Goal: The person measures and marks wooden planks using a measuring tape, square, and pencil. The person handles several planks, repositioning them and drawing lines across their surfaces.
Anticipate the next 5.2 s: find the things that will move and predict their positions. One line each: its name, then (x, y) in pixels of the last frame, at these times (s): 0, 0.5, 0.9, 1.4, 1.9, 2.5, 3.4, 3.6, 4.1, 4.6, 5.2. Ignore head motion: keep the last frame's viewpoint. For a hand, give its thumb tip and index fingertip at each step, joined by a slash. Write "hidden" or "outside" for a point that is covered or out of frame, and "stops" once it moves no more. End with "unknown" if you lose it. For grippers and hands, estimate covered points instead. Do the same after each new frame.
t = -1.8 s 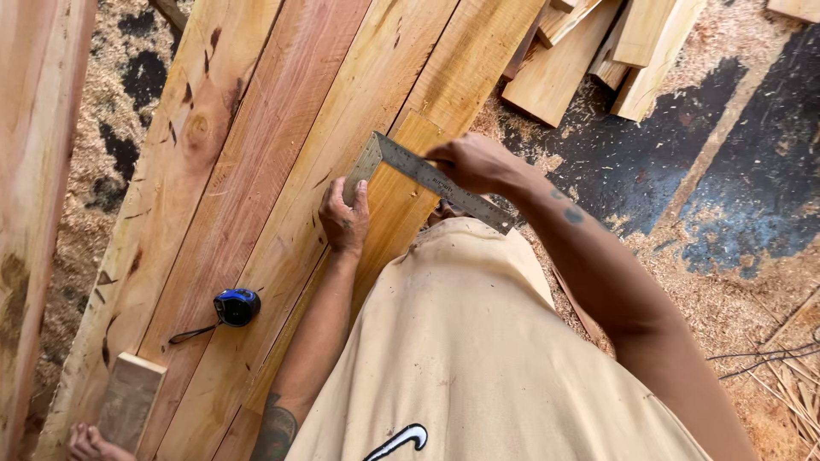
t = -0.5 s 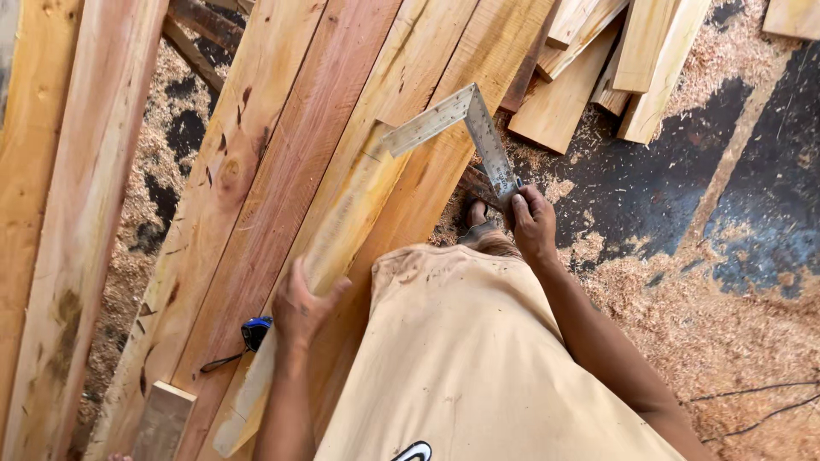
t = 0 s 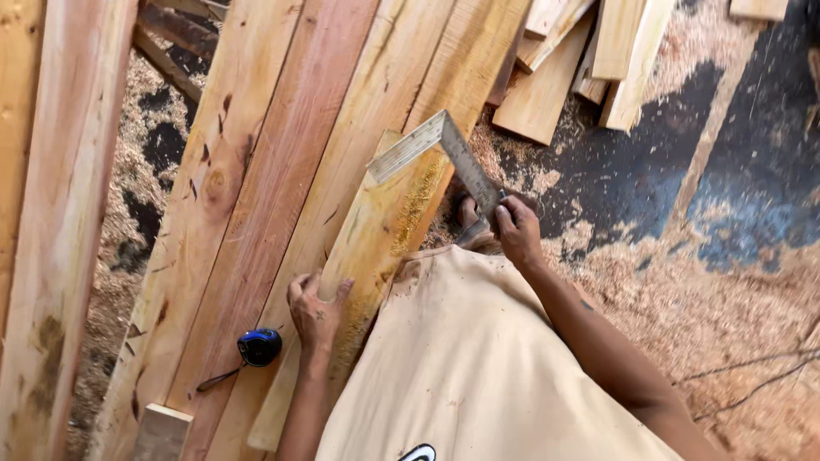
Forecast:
metal try square: (455, 145) (373, 163) (375, 175) (364, 164) (368, 165) (383, 174) (539, 61) (527, 39) (449, 109) (378, 191) (378, 192)
short yellowish wooden plank: (343, 288) (338, 293) (338, 293) (338, 293) (338, 293) (338, 293) (169, 302) (259, 337) (358, 290) (366, 280) (366, 280)
dark pencil: hidden hidden (450, 144) (382, 154) (384, 155) hidden hidden hidden hidden hidden (455, 195)
left hand: (347, 280)/(317, 270) (327, 194)/(317, 190) (337, 196)/(326, 193) (337, 189)/(325, 185) (339, 188)/(325, 184) (345, 194)/(329, 191) (262, 279)/(157, 277) (204, 415)/(172, 406) (309, 340)/(294, 364) (338, 212)/(324, 201) (344, 211)/(324, 204)
right hand: (498, 206)/(493, 214) (439, 196)/(442, 196) (447, 157)/(441, 130) (386, 159)/(369, 143) (383, 160)/(367, 147) (458, 187)/(452, 181) (571, 128)/(560, 143) (560, 108)/(549, 123) (508, 153)/(502, 164) (435, 207)/(440, 208) (440, 221)/(443, 202)

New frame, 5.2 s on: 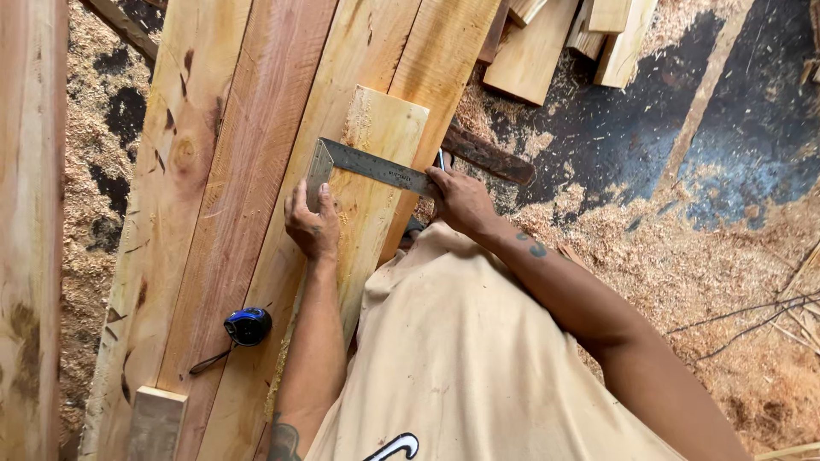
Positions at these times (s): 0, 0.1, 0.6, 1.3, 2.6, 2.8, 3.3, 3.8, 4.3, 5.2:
metal try square: (359, 163) (358, 160) (357, 159) (368, 165) (452, 58) (450, 76) (380, 143) (369, 138) (362, 131) (370, 147)
short yellowish wooden plank: (355, 250) (355, 250) (355, 250) (355, 250) (320, 266) (340, 254) (347, 249) stops
dark pencil: (442, 163) (440, 159) (445, 150) (364, 144) hidden hidden hidden (460, 117) (380, 122) hidden
left hand: (323, 184)/(302, 178) (324, 183)/(302, 177) (327, 183)/(304, 174) (326, 182)/(304, 173) (344, 275)/(300, 242) (340, 264)/(307, 260) (303, 187)/(291, 185) (329, 162)/(317, 158) (329, 159)/(314, 152) (329, 173)/(314, 165)
right hand: (427, 192)/(429, 171) (423, 201)/(429, 170) (435, 171)/(433, 149) (373, 150)/(354, 150) (505, 146)/(497, 159) (497, 156)/(489, 166) (449, 169)/(450, 173) (457, 125)/(449, 100) (388, 129)/(362, 108) (464, 163)/(456, 157)

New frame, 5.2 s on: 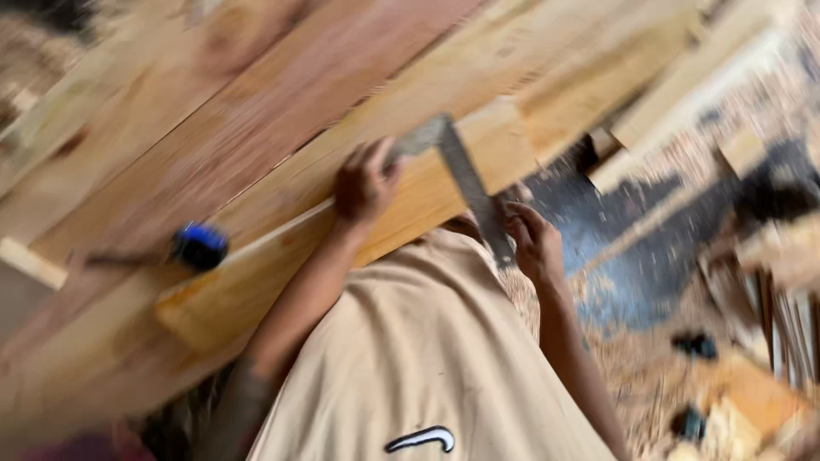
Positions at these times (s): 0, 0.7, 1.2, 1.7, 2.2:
metal try square: (459, 164) (579, 208) (605, 260) (683, 276) (570, 181)
short yellowish wooden plank: (352, 230) (345, 228) (439, 193) outside outside
left hand: (404, 160)/(392, 140) (324, 282)/(315, 224) (384, 287)/(387, 224) (767, 276)/(781, 216) (540, 185)/(530, 167)
right hand: (513, 222)/(507, 211) (546, 269)/(540, 272) (570, 297)/(560, 292) (641, 305)/(627, 302) (648, 291)/(660, 282)

